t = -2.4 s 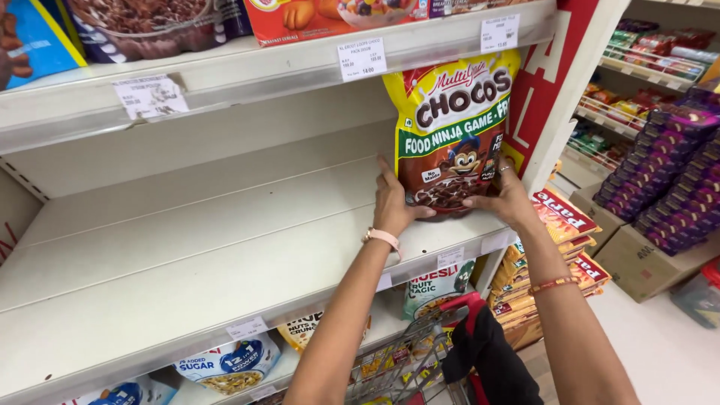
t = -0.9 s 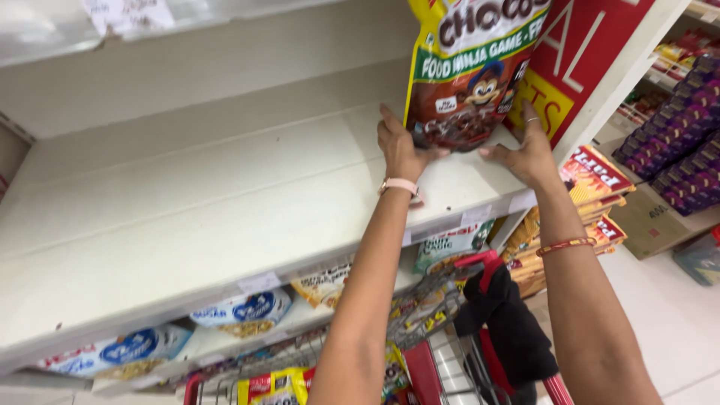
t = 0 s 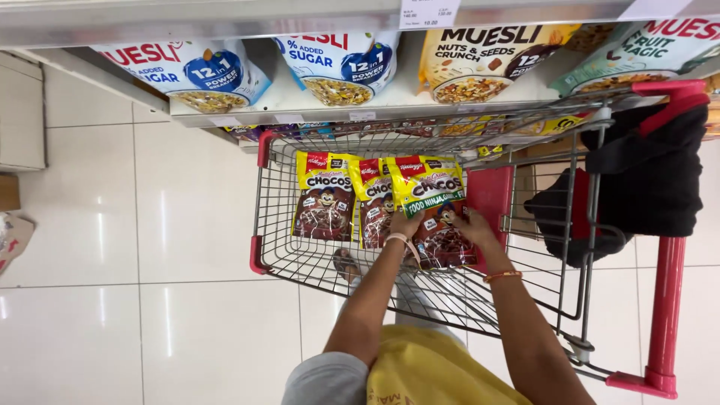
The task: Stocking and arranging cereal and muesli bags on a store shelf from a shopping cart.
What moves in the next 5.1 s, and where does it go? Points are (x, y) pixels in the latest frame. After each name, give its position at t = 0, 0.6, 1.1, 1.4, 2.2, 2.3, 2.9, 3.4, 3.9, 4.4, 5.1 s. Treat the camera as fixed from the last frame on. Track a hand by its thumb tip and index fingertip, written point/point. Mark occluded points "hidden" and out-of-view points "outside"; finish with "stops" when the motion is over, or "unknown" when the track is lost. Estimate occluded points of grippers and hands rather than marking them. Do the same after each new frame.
Chocos cereal bag with green stripe: (436, 214) (429, 212) (529, 153) outside outside outside outside stops
yellow and brown Chocos cereal bag: hidden (420, 184) (420, 184) (420, 184) (420, 184) (420, 184) (420, 184) (433, 198) (433, 198) (436, 188) outside
left hand: (424, 210)/(414, 209) (427, 218)/(416, 205) (532, 176)/(516, 134) outside outside outside outside (436, 186)/(433, 169) (429, 204)/(412, 192) (429, 205)/(407, 183) outside
right hand: (449, 214)/(466, 208) (448, 224)/(451, 223) (531, 228)/(611, 157) outside outside outside outside (450, 176)/(463, 166) (438, 208)/(453, 206) (441, 206)/(455, 194) outside

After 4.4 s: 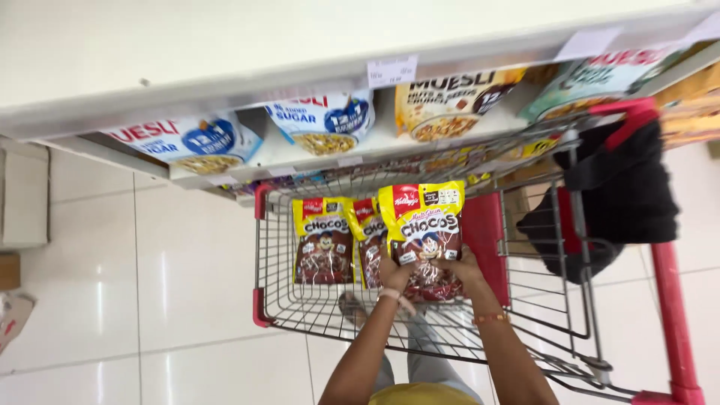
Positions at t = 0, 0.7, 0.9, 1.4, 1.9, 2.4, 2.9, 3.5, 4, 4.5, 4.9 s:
yellow and brown Chocos cereal bag: (425, 240) outside outside outside outside outside hidden hidden outside stops
yellow and brown Chocos cereal bag: hidden (427, 248) (427, 248) (427, 248) (427, 248) (427, 248) (427, 248) (422, 263) (411, 254) (353, 146) outside
left hand: (419, 264)/(394, 242) (529, 77)/(458, 15) outside outside outside outside (507, 139)/(492, 99) (417, 284)/(400, 271) (400, 275)/(397, 271) (301, 193)/(302, 208) outside
right hand: (432, 263)/(445, 247) (611, 59)/outside outside outside outside outside (508, 105)/(578, 83) (424, 282)/(428, 273) (415, 273)/(423, 271) (384, 204)/(426, 117) outside

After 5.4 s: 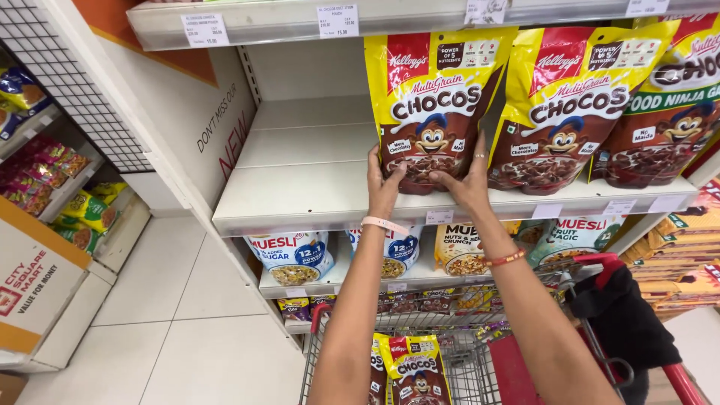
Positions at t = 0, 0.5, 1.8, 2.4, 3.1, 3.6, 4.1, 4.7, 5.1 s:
yellow and brown Chocos cereal bag: (433, 113) (436, 105) (425, 129) stops
yellow and brown Chocos cereal bag: (416, 373) (416, 373) (416, 373) (416, 373) (415, 399) (408, 387) (398, 370) (288, 197) (292, 137)
left hand: (403, 166)/(387, 144) (398, 177)/(384, 148) (389, 183)/(378, 155) (413, 239)/(389, 213) outside unknown
right hand: (430, 175)/(483, 129) (434, 178)/(488, 138) (431, 187)/(478, 158) (422, 242)/(470, 214) outside unknown

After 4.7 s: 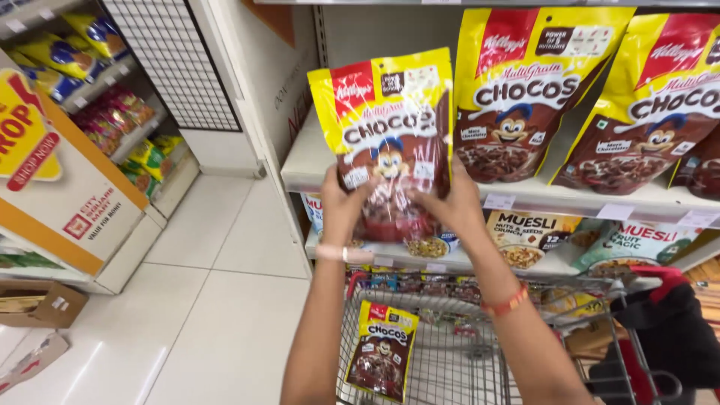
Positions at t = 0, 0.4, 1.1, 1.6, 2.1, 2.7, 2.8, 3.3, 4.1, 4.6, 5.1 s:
yellow and brown Chocos cereal bag: (386, 144) (388, 91) (422, 83) (421, 82) (393, 166) (393, 166) (393, 166) (393, 166) (393, 166) (372, 77) (409, 32)
yellow and brown Chocos cereal bag: (382, 350) (382, 350) (382, 350) (382, 350) (382, 350) (387, 350) (387, 352) (391, 357) (430, 315) (448, 122) (390, 120)
left hand: (377, 181)/(357, 164) (373, 127)/(353, 108) (397, 147)/(362, 104) (395, 151)/(352, 105) (400, 212)/(380, 185) (382, 370)/(376, 366) (378, 372)/(365, 366) (389, 370)/(369, 365) (397, 332)/(387, 315) (366, 125)/(338, 94) (364, 135)/(366, 120)
right hand: (411, 193)/(436, 157) (397, 150)/(442, 112) (399, 155)/(459, 124) (392, 160)/(449, 130) (403, 209)/(427, 184) (407, 393)/(423, 389) (405, 396)/(424, 399) (398, 374)/(403, 383) (427, 352)/(439, 330) (425, 177)/(453, 157) (395, 164)/(415, 144)

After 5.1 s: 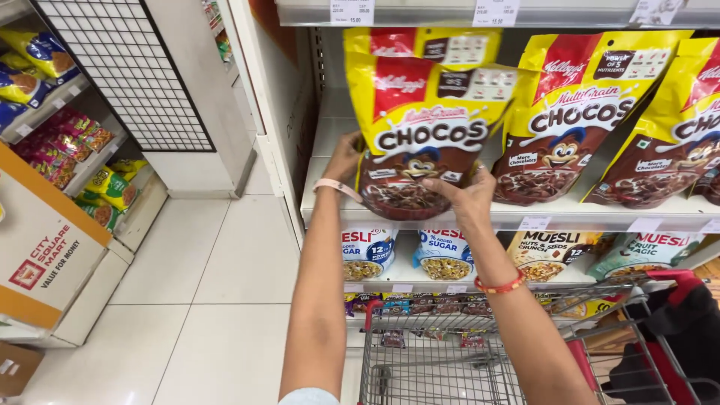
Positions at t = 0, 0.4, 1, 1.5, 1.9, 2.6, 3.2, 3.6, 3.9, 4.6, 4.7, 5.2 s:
yellow and brown Chocos cereal bag: (571, 118) (571, 118) (571, 118) (571, 118) (582, 110) (567, 105) (570, 105) (573, 104) (566, 100) (576, 103) stops
yellow and brown Chocos cereal bag: (419, 45) (385, 38) (399, 36) (404, 36) (399, 25) stops
yellow and brown Chocos cereal bag: (422, 137) (399, 126) (390, 122) (384, 122) (387, 116) stops
left hand: (380, 152)/(379, 136) (362, 149)/(356, 128) (354, 143)/(351, 129) (328, 127)/(328, 115) (354, 153)/(320, 125) (518, 187)/(479, 146) (513, 194)/(465, 147) (515, 195)/(470, 147) (510, 191)/(466, 143) (515, 193)/(461, 145) (513, 191)/(467, 144) (484, 189)/(476, 156)
right hand: (428, 182)/(446, 160) (402, 179)/(434, 143) (386, 210)/(447, 139) (421, 191)/(475, 155) (557, 168)/(628, 150) (518, 186)/(593, 149) (520, 190)/(600, 148) (521, 192)/(600, 151) (518, 191)/(596, 148) (640, 178)/outside (627, 187)/outside (609, 189)/outside

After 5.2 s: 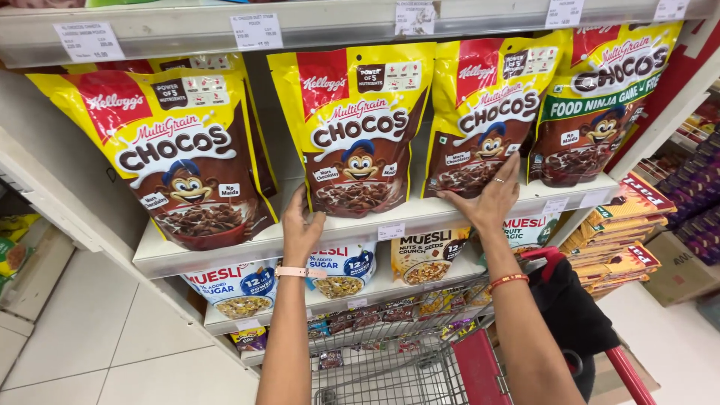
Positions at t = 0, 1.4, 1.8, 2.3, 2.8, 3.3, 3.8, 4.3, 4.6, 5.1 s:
yellow and brown Chocos cereal bag: (358, 129) (350, 135) (350, 134) (351, 136) (346, 136) (359, 144) stops
left hand: (321, 212)/(310, 182) (311, 203)/(305, 186) (311, 209)/(300, 186) (311, 209)/(296, 186) (317, 210)/(282, 189) (343, 272)/(324, 252) (347, 294)/(318, 261) (331, 295)/(306, 277) (254, 300)/(217, 304) (250, 305)/(219, 289)
right hand: (441, 194)/(521, 154) (352, 219)/(401, 164) (351, 222)/(400, 165) (351, 222)/(401, 168) (359, 218)/(392, 186) (368, 268)/(387, 242) (357, 291)/(377, 262) (349, 292)/(377, 266) (284, 325)/(299, 281) (261, 310)/(276, 279)

